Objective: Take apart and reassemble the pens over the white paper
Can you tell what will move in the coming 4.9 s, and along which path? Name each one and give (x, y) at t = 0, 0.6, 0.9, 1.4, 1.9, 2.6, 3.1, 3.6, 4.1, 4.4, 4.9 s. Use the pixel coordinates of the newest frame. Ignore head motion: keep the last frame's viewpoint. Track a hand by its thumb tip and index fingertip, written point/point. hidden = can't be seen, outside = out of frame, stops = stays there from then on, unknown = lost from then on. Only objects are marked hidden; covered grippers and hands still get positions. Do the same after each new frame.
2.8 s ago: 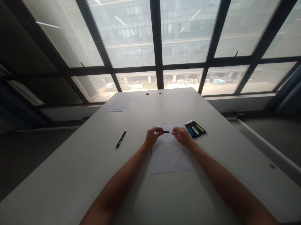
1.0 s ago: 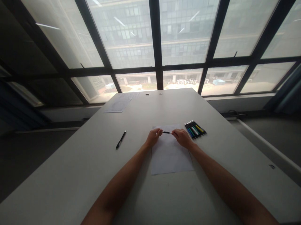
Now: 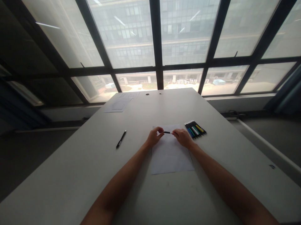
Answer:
clear pen with black grip: (172, 133) (172, 134) (170, 133) (174, 131) (183, 135) (183, 136) (179, 134) (178, 128) (180, 133) stops
left hand: (164, 133)/(163, 131) (164, 133)/(163, 133) (162, 130)/(162, 130) (167, 135)/(166, 134) (162, 129)/(164, 132) (162, 129)/(164, 133) (158, 128)/(160, 130) (161, 133)/(164, 132) stops
right hand: (172, 133)/(173, 135) (172, 134)/(173, 135) (171, 136)/(171, 132) (182, 123)/(180, 125) (188, 121)/(183, 125) (186, 122)/(181, 124) (189, 123)/(176, 129) (183, 124)/(176, 126) (175, 129)/(174, 127) (172, 131)/(174, 135) (172, 133)/(174, 134)

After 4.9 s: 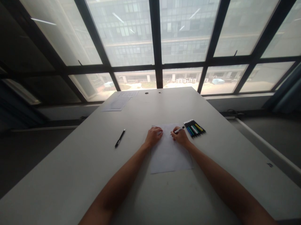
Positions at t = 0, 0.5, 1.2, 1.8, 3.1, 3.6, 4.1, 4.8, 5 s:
clear pen with black grip: (178, 130) (178, 130) (178, 130) (181, 129) (169, 128) (169, 129) (169, 129) (175, 127) (182, 127)
left hand: (162, 133)/(163, 132) (162, 133)/(163, 132) (162, 133)/(163, 132) (161, 131)/(163, 129) (164, 131)/(163, 130) (163, 130)/(163, 129) (163, 131)/(163, 129) (159, 128)/(157, 122) (157, 128)/(157, 124)
right hand: (171, 132)/(173, 133) (171, 132)/(173, 133) (172, 131)/(174, 133) (176, 127)/(174, 127) (178, 125)/(175, 122) (175, 128)/(173, 122) (174, 128)/(173, 127) (177, 129)/(177, 130) (183, 128)/(183, 128)

